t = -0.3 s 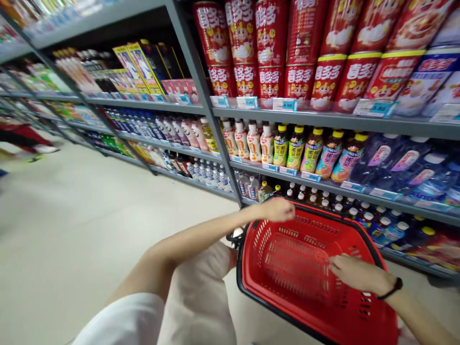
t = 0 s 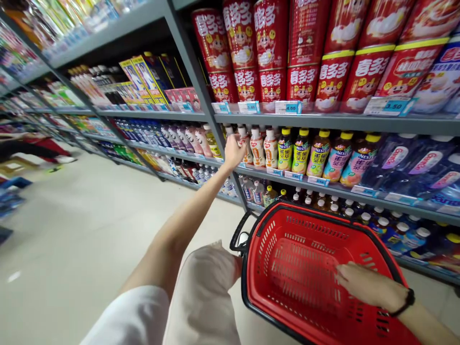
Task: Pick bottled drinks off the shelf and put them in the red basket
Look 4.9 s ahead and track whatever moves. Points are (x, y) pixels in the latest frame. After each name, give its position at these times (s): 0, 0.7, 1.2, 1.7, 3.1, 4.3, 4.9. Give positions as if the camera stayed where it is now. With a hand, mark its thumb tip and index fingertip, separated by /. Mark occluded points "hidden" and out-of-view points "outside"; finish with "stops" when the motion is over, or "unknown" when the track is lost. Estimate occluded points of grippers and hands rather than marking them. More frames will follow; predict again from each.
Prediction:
white and orange peanut milk bottle: (245, 147) (238, 145) (322, 217) (326, 238) (312, 225) (311, 216) (312, 216)
left hand: (245, 144)/(243, 139) (250, 149)/(237, 138) (330, 206)/(319, 190) (322, 210)/(322, 207) (302, 201)/(300, 209) (297, 190)/(295, 201) (294, 191)/(293, 200)
right hand: (341, 278)/(342, 289) (332, 276)/(330, 283) (332, 223)/(313, 233) (333, 239)/(318, 272) (319, 255)/(314, 251) (322, 248)/(324, 224) (323, 248)/(334, 222)

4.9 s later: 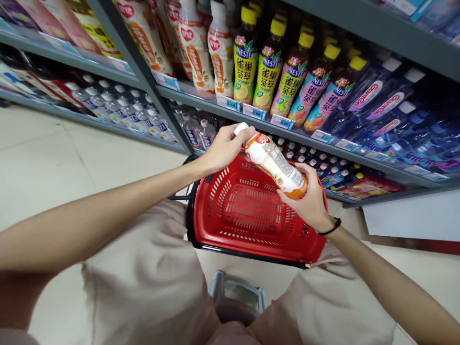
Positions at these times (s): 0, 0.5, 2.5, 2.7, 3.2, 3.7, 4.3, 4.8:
white and orange peanut milk bottle: (272, 161) (270, 163) (290, 200) (284, 198) (280, 199) (288, 192) hidden hidden
white and orange peanut milk bottle: (195, 48) (195, 48) (195, 48) (195, 48) (196, 52) (173, 37) (276, 168) (269, 161)
left hand: (255, 128)/(252, 141) (258, 127)/(253, 141) (275, 184)/(272, 181) (254, 130)/(252, 134) (205, 68)/(189, 42) (198, 40)/(162, 21) (292, 182)/(288, 153) (279, 167)/(270, 152)
right hand: (279, 192)/(294, 166) (282, 193)/(278, 179) (283, 218)/(286, 219) (281, 219)/(283, 223) (277, 217)/(277, 217) (279, 199)/(272, 203) (267, 202)/(267, 185) (269, 201)/(278, 174)

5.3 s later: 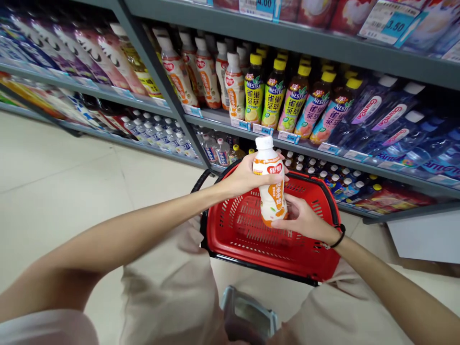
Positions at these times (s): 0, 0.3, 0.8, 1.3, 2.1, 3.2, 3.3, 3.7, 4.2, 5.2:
white and orange peanut milk bottle: (270, 183) (271, 186) (270, 180) (264, 182) (264, 181) (269, 183) (264, 184) (261, 196) (258, 190) (272, 184)
left hand: (285, 180)/(282, 162) (289, 186)/(284, 169) (282, 162)/(279, 159) (260, 139)/(265, 156) (265, 147)/(267, 160) (265, 154)/(273, 162) (264, 153)/(271, 163) (268, 156)/(286, 165) (259, 144)/(275, 155) (265, 152)/(251, 164)
right hand: (271, 228)/(268, 203) (268, 230)/(267, 207) (271, 220)/(272, 200) (270, 216)/(275, 198) (267, 215)/(272, 203) (272, 217)/(280, 198) (271, 221)/(274, 203) (260, 237)/(263, 215) (263, 226)/(270, 207) (291, 194)/(277, 214)

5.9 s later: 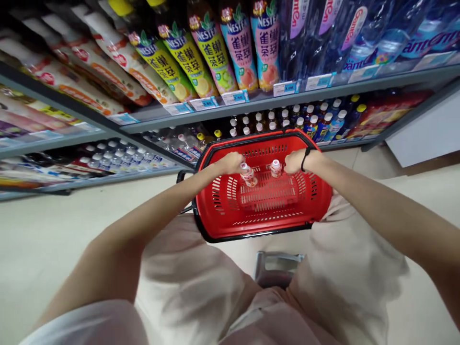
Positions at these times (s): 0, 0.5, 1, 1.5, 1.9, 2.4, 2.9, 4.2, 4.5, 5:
white and orange peanut milk bottle: (248, 175) (262, 171) stops
white and orange peanut milk bottle: (133, 65) (133, 65) (133, 65) (133, 65) (133, 65) (111, 71) (214, 151) (223, 162) stops
left hand: (245, 172)/(237, 171) (264, 168)/(259, 165) (266, 161)/(262, 157) (109, 83)/(103, 73) (102, 80)/(66, 49) (129, 74)/(103, 64) (223, 137)/(216, 133) (235, 161)/(229, 150) (231, 156)/(229, 150) (231, 157)/(227, 150)
right hand: (265, 162)/(275, 161) (286, 173)/(289, 172) (278, 172)/(284, 173) (279, 177)/(286, 180) (278, 179)/(284, 180) (277, 170)/(284, 177) (233, 163)/(234, 174) (231, 205)/(234, 185) (230, 205)/(231, 181) (234, 206)/(233, 168)

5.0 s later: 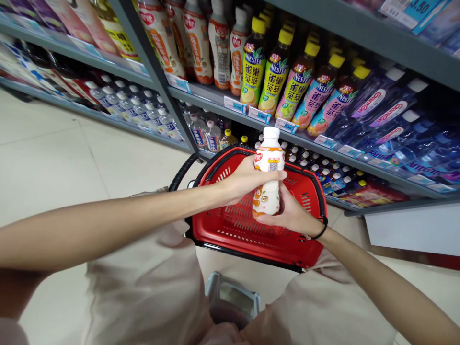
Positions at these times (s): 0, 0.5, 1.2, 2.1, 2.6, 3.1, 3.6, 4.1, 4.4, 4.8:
white and orange peanut milk bottle: (269, 175) (269, 167) (275, 165) (271, 173) (270, 177) (275, 176) (276, 175) (279, 180) (282, 182) (281, 183)
left hand: (289, 179)/(279, 169) (278, 149)/(281, 152) (277, 137)/(280, 146) (275, 148)/(275, 152) (272, 147)/(272, 156) (269, 148)/(275, 151) (275, 143)/(277, 150) (276, 150)/(277, 156) (278, 154)/(279, 154) (279, 156)/(279, 153)
right hand: (257, 219)/(263, 183) (265, 207)/(271, 185) (285, 195)/(279, 186) (270, 217)/(267, 195) (265, 213)/(266, 203) (278, 208)/(270, 207) (291, 193)/(264, 207) (288, 178)/(265, 203) (291, 183)/(271, 215) (289, 186)/(271, 211)

